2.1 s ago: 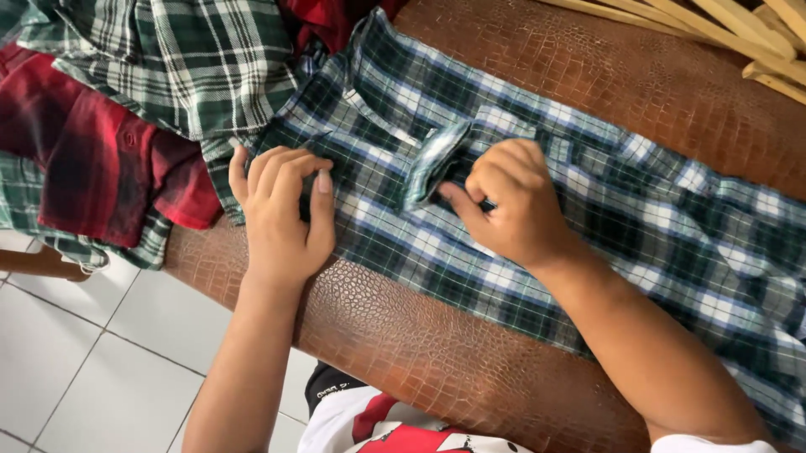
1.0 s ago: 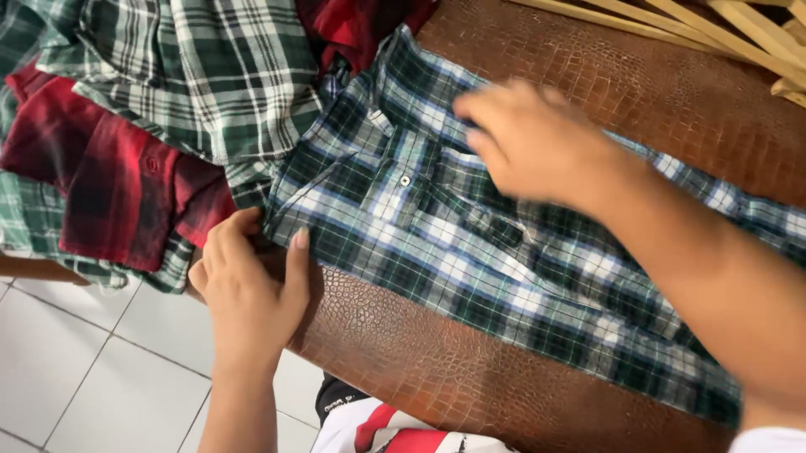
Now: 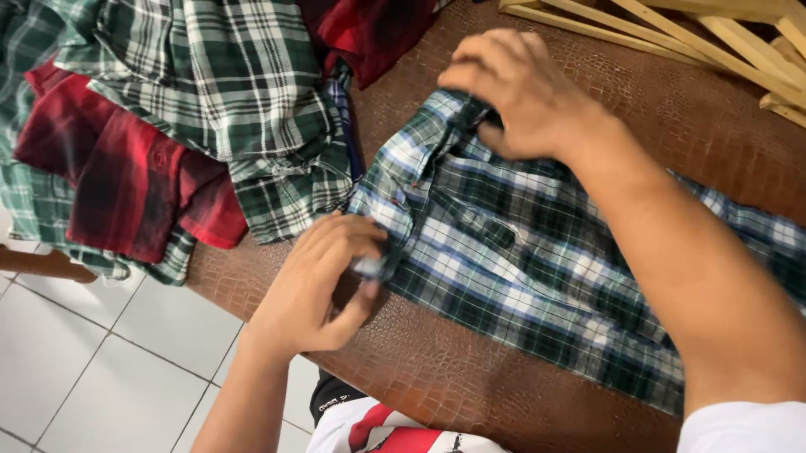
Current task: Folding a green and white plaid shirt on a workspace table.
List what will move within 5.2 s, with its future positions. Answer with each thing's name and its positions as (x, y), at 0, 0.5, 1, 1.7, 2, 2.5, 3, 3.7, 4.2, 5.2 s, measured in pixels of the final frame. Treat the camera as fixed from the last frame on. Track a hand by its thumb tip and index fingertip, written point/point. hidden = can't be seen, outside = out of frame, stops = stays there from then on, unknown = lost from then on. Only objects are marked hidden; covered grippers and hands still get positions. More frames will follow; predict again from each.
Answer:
green, white and blue plaid shirt: (567, 258) (576, 258) (565, 245) (558, 250) (557, 249) (594, 258) (623, 298) (716, 314) (735, 302) (689, 334)
left hand: (365, 294)/(374, 262) (432, 225)/(432, 167) (470, 243)/(442, 172) (442, 205)/(444, 171) (379, 171)/(356, 164) (414, 200)/(381, 151) (460, 223)/(477, 195) (565, 294)/(570, 225) (586, 285)/(608, 260) (623, 449)/(627, 448)
right hand: (486, 111)/(450, 85) (488, 105)/(458, 94) (410, 111)/(411, 73) (470, 52)/(469, 50) (455, 80)/(444, 63) (397, 147)/(411, 131) (554, 210)/(566, 145) (630, 227)/(612, 212) (739, 305)/(730, 270) (775, 293)/(773, 241)

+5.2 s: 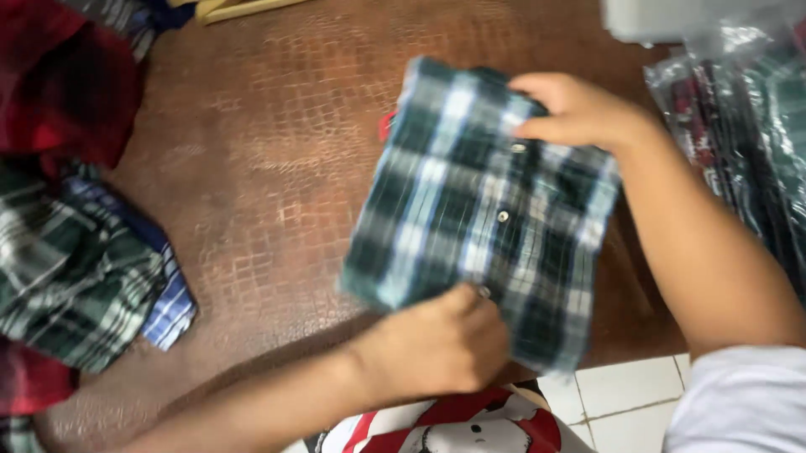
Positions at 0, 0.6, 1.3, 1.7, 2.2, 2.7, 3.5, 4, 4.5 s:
green, white and blue plaid shirt: (485, 208) (451, 225) (453, 225) (457, 213) stops
left hand: (481, 331)/(484, 328) (376, 325)/(333, 310) (353, 246)/(326, 230) (398, 96)/(375, 92) (430, 82)/(420, 84) (439, 88)/(437, 79) (435, 91)/(434, 93) (444, 94)/(432, 65) (442, 80)/(431, 81)
right hand: (526, 136)/(506, 98) (344, 117)/(352, 107) (365, 83)/(377, 88) (486, 83)/(486, 82) (458, 82)/(453, 65) (456, 93)/(450, 79) (468, 107)/(457, 70) (462, 106)/(461, 62) (459, 89)/(460, 77)

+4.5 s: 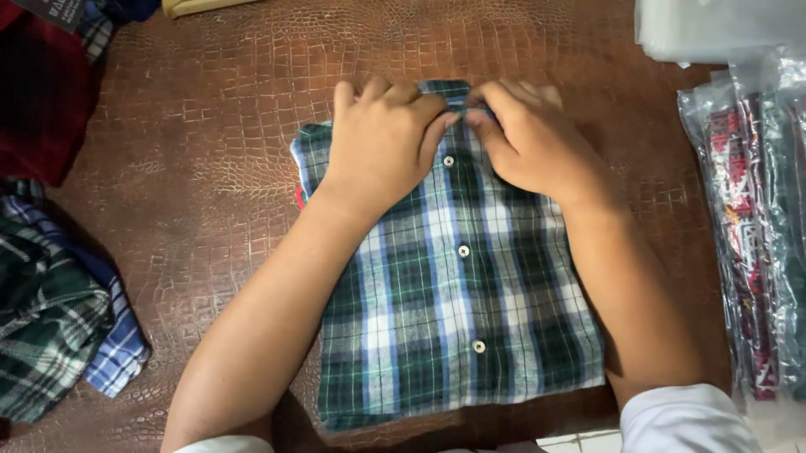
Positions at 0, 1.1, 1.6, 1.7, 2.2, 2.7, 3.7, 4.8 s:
green, white and blue plaid shirt: (456, 258) (453, 260) (433, 152) (427, 136) (431, 129) (425, 144) (413, 157) (419, 162)
left hand: (447, 112)/(434, 111) (362, 132)/(340, 136) (283, 99)/(274, 124) (285, 122)/(260, 133) (397, 139)/(383, 85) (394, 173)/(365, 113) (290, 68)/(283, 25) (303, 75)/(294, 39)
right hand: (466, 121)/(468, 106) outside/(329, 427) (533, 267)/(430, 260) (557, 246)/(486, 221) (531, 241)/(530, 185) (559, 265)/(532, 212) (462, 75)/(483, 40) (377, 87)/(385, 58)

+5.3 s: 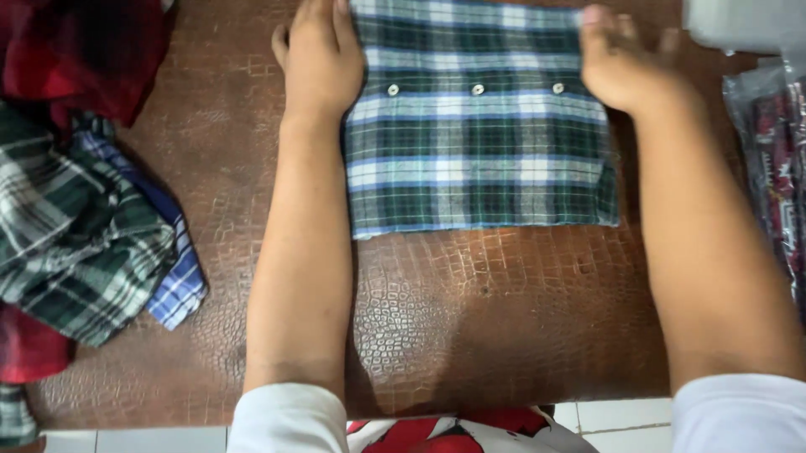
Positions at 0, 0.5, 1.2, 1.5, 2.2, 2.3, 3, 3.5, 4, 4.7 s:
green, white and blue plaid shirt: (469, 116) (469, 114) (436, 95) (433, 101) (420, 108) (420, 108) (428, 103) (440, 104) (445, 108) (442, 113)
left hand: (342, 15)/outside (429, 24)/(389, 48) (352, 159)/(334, 200) (346, 162)/(331, 207) (346, 182)/(333, 210) (346, 179)/(331, 210) (358, 215)/(328, 226) (368, 162)/(334, 139) (402, 194)/(367, 117) (412, 234)/(366, 125)
right hand: (594, 18)/(600, 11) (385, 234)/(394, 203) (370, 208)/(367, 213) (384, 184)/(378, 186) (385, 191)/(386, 199) (376, 194)/(385, 199) (379, 191)/(368, 189) (401, 233)/(365, 198) (402, 214)/(408, 183) (472, 214)/(467, 144)

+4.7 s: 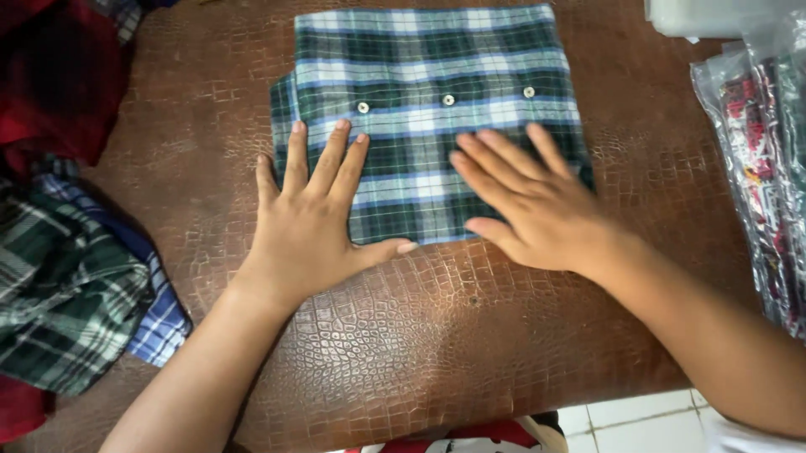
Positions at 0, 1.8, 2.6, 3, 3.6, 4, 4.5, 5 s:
green, white and blue plaid shirt: (435, 123) (552, 135) (468, 186) (455, 185) (450, 185) (461, 175) (462, 179) (547, 217)
right hand: (470, 221)/(461, 152) (678, 116)/(717, 108) (442, 356)/(398, 282) (470, 386)/(411, 298) (497, 196)/(518, 125) (431, 286)/(421, 226) (445, 241)/(469, 153) (553, 281)/(566, 199)

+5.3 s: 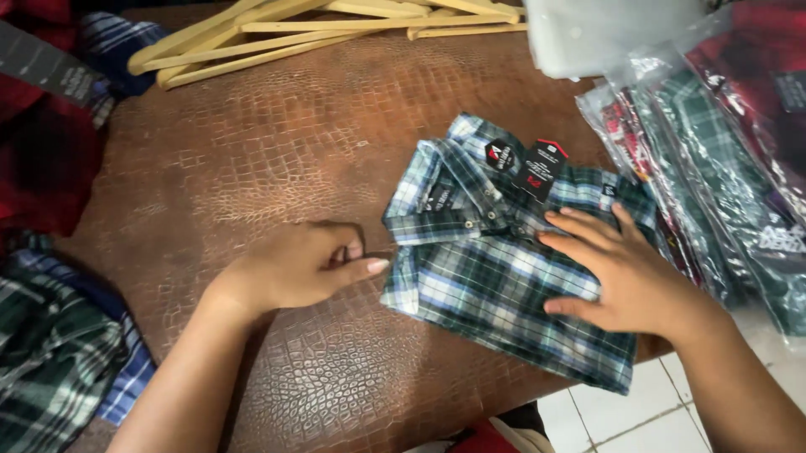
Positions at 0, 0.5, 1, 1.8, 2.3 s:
left hand: (377, 265)/(348, 272) (360, 253)/(352, 256) (352, 246)/(345, 247) (535, 97)/(527, 104) (630, 6)/(609, 23)
right hand: (549, 309)/(543, 239) (559, 83)/(572, 52) (585, 71)/(590, 68) (611, 48)/(622, 37) (632, 40)/(632, 36)

